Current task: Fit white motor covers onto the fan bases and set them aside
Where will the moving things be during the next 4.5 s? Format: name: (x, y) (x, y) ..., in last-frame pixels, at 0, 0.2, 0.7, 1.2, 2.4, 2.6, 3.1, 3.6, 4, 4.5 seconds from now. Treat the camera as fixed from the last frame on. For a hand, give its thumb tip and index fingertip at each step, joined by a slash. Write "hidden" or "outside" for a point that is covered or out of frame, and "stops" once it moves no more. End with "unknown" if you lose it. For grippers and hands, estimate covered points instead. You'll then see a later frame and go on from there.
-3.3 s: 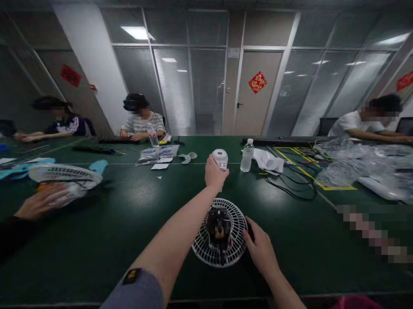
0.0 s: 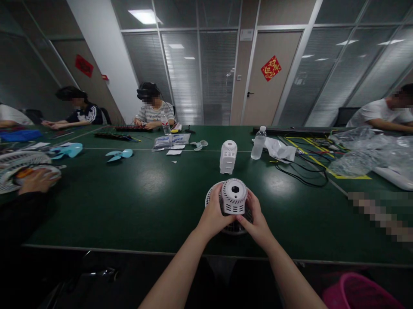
left hand: (236, 215)/(223, 184) (236, 213)/(223, 183) (235, 219)/(224, 182) (235, 215)/(224, 182) (233, 222)/(224, 184) (233, 221)/(225, 184) (233, 221)/(225, 184) (231, 220)/(226, 186) (231, 219)/(226, 186) (221, 212)/(212, 188)
right hand: (237, 214)/(247, 189) (236, 210)/(245, 186) (240, 212)/(245, 186) (242, 211)/(246, 185) (240, 215)/(244, 186) (237, 215)/(246, 184) (237, 215)/(243, 185) (236, 216)/(243, 187) (235, 215)/(243, 187) (261, 211)/(263, 195)

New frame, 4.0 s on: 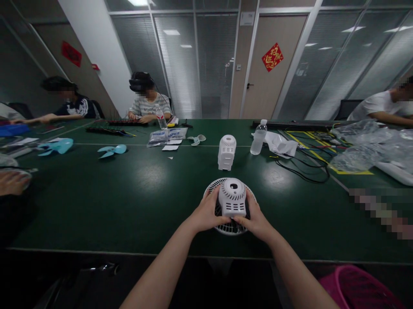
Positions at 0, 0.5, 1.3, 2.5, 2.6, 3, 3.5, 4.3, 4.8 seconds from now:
white motor cover: (232, 197) (233, 197) (233, 197) (168, 192) (146, 191) (96, 192) (94, 193) (91, 184) (145, 154)
fan base with white grille and motor: (230, 214) (230, 214) (230, 208) (170, 205) (150, 204) (107, 203) (107, 203) (103, 200) (103, 200)
left hand: (229, 220)/(224, 185) (218, 212)/(209, 186) (239, 217)/(219, 196) (175, 210)/(149, 195) (156, 207)/(127, 196) (112, 202)/(74, 200) (113, 205)/(70, 201) (98, 191)/(64, 186) (149, 159)/(133, 153)
right hand: (234, 216)/(242, 186) (261, 211)/(264, 194) (253, 220)/(243, 211) (260, 213)/(261, 199) stops

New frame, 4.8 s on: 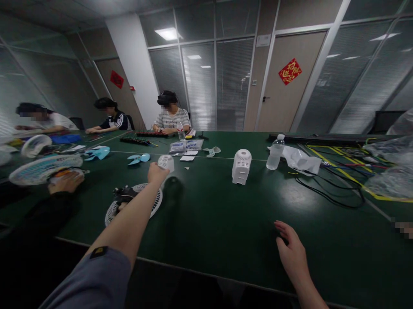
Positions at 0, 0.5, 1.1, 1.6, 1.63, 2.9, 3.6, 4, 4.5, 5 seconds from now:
white motor cover: (166, 165) (164, 168) (162, 172) stops
fan base with white grille and motor: (129, 203) (129, 203) (129, 203) (133, 207) (133, 207) (232, 223) (244, 226) (243, 226) (244, 232) (244, 232)
right hand: (278, 235)/(275, 222) (280, 235)/(275, 222) (278, 235)/(274, 222) (278, 236)/(274, 223) (278, 236)/(274, 223) (263, 235)/(260, 220) (265, 227)/(270, 216) (264, 227)/(271, 216) (278, 226)/(278, 217) (278, 226)/(277, 217)

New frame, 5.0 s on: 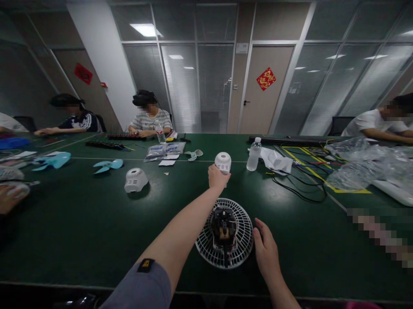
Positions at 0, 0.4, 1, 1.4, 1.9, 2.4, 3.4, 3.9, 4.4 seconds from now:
white motor cover: (223, 163) (222, 162) (211, 184) (222, 222) (225, 227) (223, 221) stops
left hand: (229, 174)/(216, 164) (226, 172)/(216, 162) (216, 205)/(200, 187) (227, 244)/(208, 224) (227, 253)/(208, 208) (225, 247)/(216, 199) (221, 257)/(215, 201) (221, 252)/(214, 202) (221, 250)/(213, 202)
right hand: (255, 228)/(255, 218) (255, 228)/(255, 218) (254, 229)/(254, 218) (240, 241)/(245, 215) (235, 236)/(239, 211) (226, 241)/(235, 206) (232, 246)/(236, 208) stops

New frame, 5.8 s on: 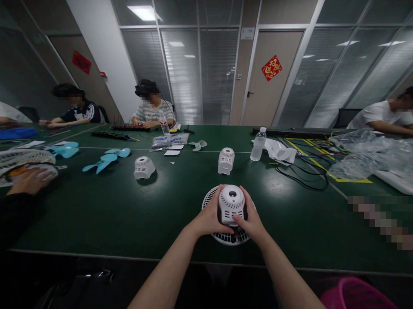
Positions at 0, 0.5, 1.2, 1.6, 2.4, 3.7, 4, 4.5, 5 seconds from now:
right hand: (233, 214)/(240, 187) (229, 223)/(240, 187) (229, 223)/(241, 189) (229, 223)/(241, 190) (232, 222)/(240, 189) (234, 217)/(241, 191) (233, 218)/(242, 192) stops

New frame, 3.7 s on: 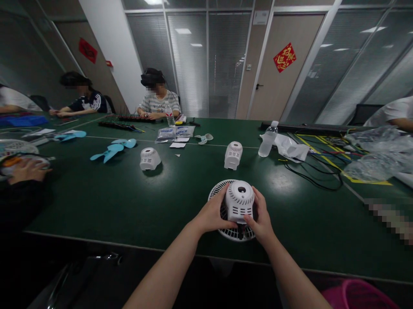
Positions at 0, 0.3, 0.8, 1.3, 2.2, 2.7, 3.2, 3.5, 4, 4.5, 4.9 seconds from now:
fan base with white grille and motor: (236, 220) (236, 220) (236, 220) (236, 220) (236, 220) (236, 220) (236, 220) (236, 220) (236, 220) (236, 220) (237, 211)
left hand: (236, 229)/(228, 183) (236, 230)/(229, 183) (235, 226)/(229, 186) (235, 227)/(228, 185) (235, 225)/(228, 185) (236, 226)/(229, 185) (235, 226)/(229, 185) (233, 226)/(228, 186) (233, 228)/(227, 186) (226, 216)/(223, 199) (244, 226)/(228, 201)
right hand: (244, 214)/(252, 188) (243, 215)/(252, 188) (242, 217)/(251, 190) (243, 217)/(251, 189) (241, 221)/(253, 191) (241, 221)/(252, 191) (242, 222)/(253, 191) (240, 223)/(252, 192) (239, 223)/(251, 192) (261, 219)/(262, 201) (257, 224)/(250, 216)

